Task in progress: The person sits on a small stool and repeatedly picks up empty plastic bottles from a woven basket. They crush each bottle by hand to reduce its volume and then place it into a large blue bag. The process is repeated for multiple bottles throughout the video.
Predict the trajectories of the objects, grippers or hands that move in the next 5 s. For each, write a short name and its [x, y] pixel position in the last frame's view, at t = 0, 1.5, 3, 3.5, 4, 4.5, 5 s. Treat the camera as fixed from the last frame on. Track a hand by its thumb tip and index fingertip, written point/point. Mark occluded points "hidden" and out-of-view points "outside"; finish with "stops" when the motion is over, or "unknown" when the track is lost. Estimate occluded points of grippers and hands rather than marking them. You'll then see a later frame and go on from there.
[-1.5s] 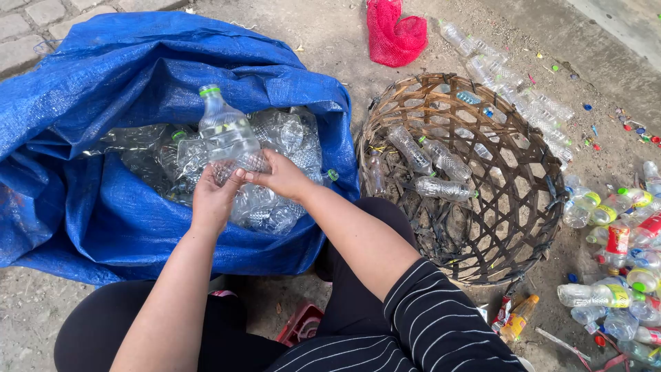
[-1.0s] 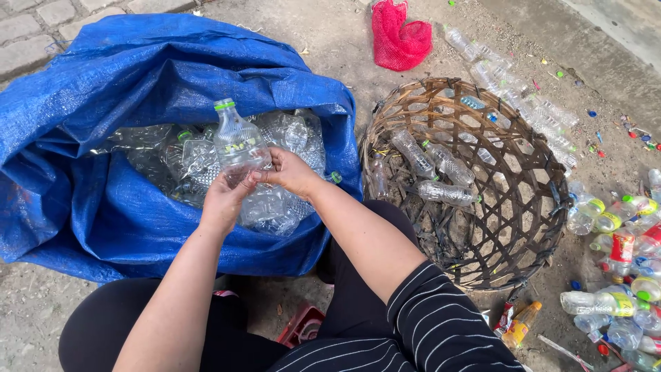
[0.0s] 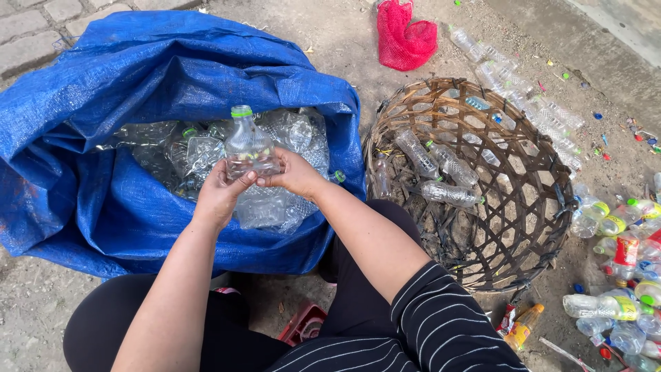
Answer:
clear plastic bottle with green neck ring: [253, 165] [252, 179] [261, 191] [256, 196] [264, 195] [266, 184] [273, 182]
right hand: [255, 185]/[258, 160] [251, 180]/[256, 168] [261, 183]/[260, 149] [258, 186]/[259, 159] [258, 180]/[264, 163] [263, 168]/[270, 151] [267, 153]/[274, 149]

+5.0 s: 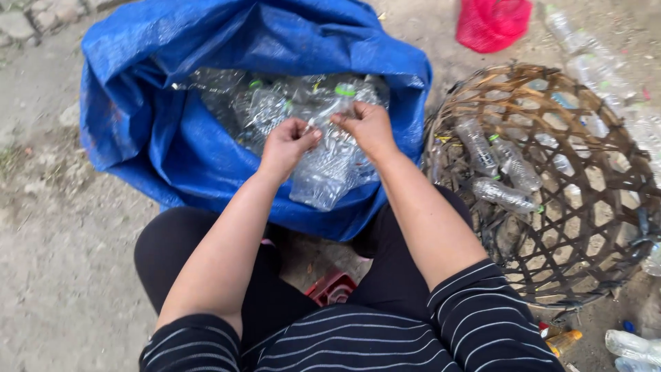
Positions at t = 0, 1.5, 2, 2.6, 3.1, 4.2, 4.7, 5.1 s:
clear plastic bottle with green neck ring: [330, 150] [291, 115] [265, 108] [262, 101] [270, 111] stops
clear plastic bottle with green neck ring: [506, 195] [506, 195] [506, 195] [506, 195] [506, 195] [544, 153] [532, 160] [538, 146]
left hand: [319, 135]/[311, 132] [297, 138]/[295, 132] [297, 142]/[293, 129] [293, 129]/[281, 118] [306, 139]/[290, 103] [396, 81]/[402, 87] unknown
right hand: [332, 120]/[339, 116] [315, 119]/[316, 116] [308, 125]/[314, 125] [439, 68]/[425, 55] [469, 176]/[474, 183] [454, 186]/[478, 195] [456, 185]/[471, 201] [477, 176]/[470, 185]

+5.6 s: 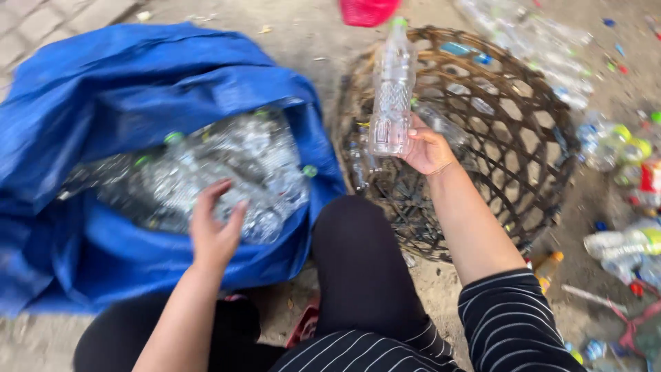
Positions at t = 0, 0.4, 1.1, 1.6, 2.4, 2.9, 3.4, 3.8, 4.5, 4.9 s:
clear plastic bottle with green neck ring: [393, 91] [178, 162] [160, 172] [167, 177] [173, 189] [191, 181] [189, 181] [190, 176] [198, 170] [190, 179]
left hand: [245, 203]/[227, 184] [217, 227]/[196, 192] [214, 206]/[193, 192] [213, 209]/[194, 195] [211, 214]/[195, 199] [221, 213]/[202, 203] [222, 212]/[217, 210] [222, 222]/[204, 196] [232, 216]/[209, 199] [213, 215]/[204, 198]
right hand: [402, 128]/[393, 106] [228, 205]/[224, 166] [205, 216]/[206, 199] [216, 213]/[214, 200] [216, 209]/[216, 201] [226, 206]/[224, 197] [231, 205]/[229, 198] [229, 205]/[226, 186] [231, 203]/[233, 191] [219, 214]/[220, 199]

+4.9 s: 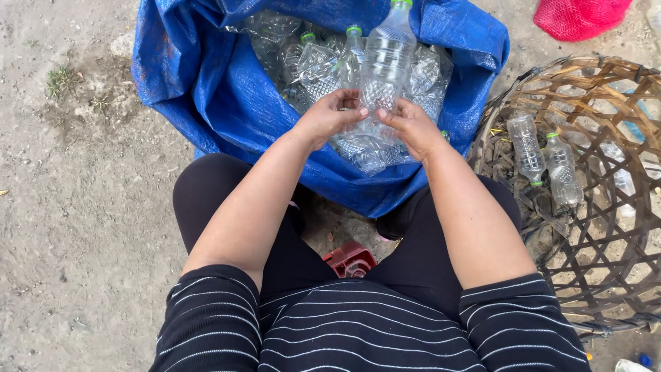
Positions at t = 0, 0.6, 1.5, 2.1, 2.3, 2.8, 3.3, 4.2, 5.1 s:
clear plastic bottle with green neck ring: [386, 67] [382, 73] [375, 85] [372, 91] [377, 96] [374, 101] [374, 104] [370, 117] [369, 124]
left hand: [366, 112]/[359, 94] [365, 105]/[361, 105] [363, 123]/[355, 107] [364, 119]/[357, 102] [368, 128]/[361, 110] [369, 115]/[358, 102] [367, 118]/[356, 104] [373, 129]/[360, 105] [377, 132]/[360, 115]
right hand: [375, 114]/[379, 103] [385, 114]/[384, 105] [376, 119]/[379, 109] [378, 126]/[381, 107] [379, 124]/[381, 103] [372, 127]/[375, 114] [372, 121]/[390, 94] [364, 142]/[378, 105] [364, 143]/[376, 112]

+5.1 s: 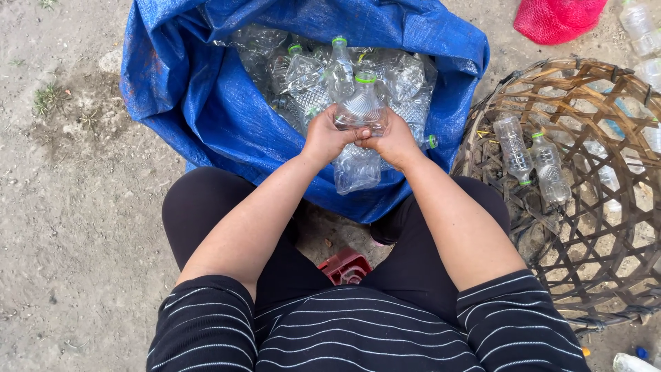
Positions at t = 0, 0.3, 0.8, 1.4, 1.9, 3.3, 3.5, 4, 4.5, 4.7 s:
clear plastic bottle with green neck ring: [360, 129] [362, 133] [360, 120] [360, 126] [361, 130] [355, 156] [356, 158] [359, 152] [352, 149] [352, 148]
left hand: [369, 136]/[351, 120] [372, 136]/[355, 119] [361, 130]/[346, 111] [360, 125]/[348, 114] [360, 130]/[348, 121] [363, 140]/[351, 116] [367, 140]/[354, 116] [367, 136]/[354, 111] [353, 124]/[350, 106] [356, 129]/[350, 109]
right hand: [357, 147]/[367, 117] [359, 145]/[368, 119] [362, 139]/[367, 114] [362, 135]/[365, 117] [363, 133]/[370, 111] [352, 144]/[363, 117] [352, 142]/[362, 121] [355, 140]/[366, 113] stops

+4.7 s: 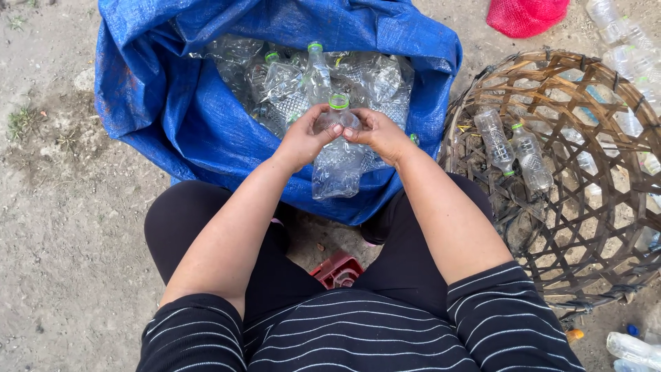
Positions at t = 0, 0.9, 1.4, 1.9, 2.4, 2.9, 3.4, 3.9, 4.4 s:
clear plastic bottle with green neck ring: [338, 148] [339, 144] [352, 145] [347, 157] [349, 151] [347, 145] [348, 137] [340, 125] [350, 124]
left hand: [340, 129]/[333, 109] [341, 125]/[334, 109] [341, 133]/[333, 113] [349, 137]/[339, 122] [346, 140]/[335, 124] [338, 144]/[330, 134] [338, 138]/[331, 128] [335, 127]/[321, 118] [343, 143]/[334, 131]
right hand: [340, 135]/[342, 115] [338, 128]/[344, 119] [355, 119]/[362, 109] [352, 134]/[356, 122] [352, 127]/[359, 115] [354, 128]/[357, 122] [354, 125]/[358, 115] [356, 125]/[356, 116] [361, 117]/[360, 111]

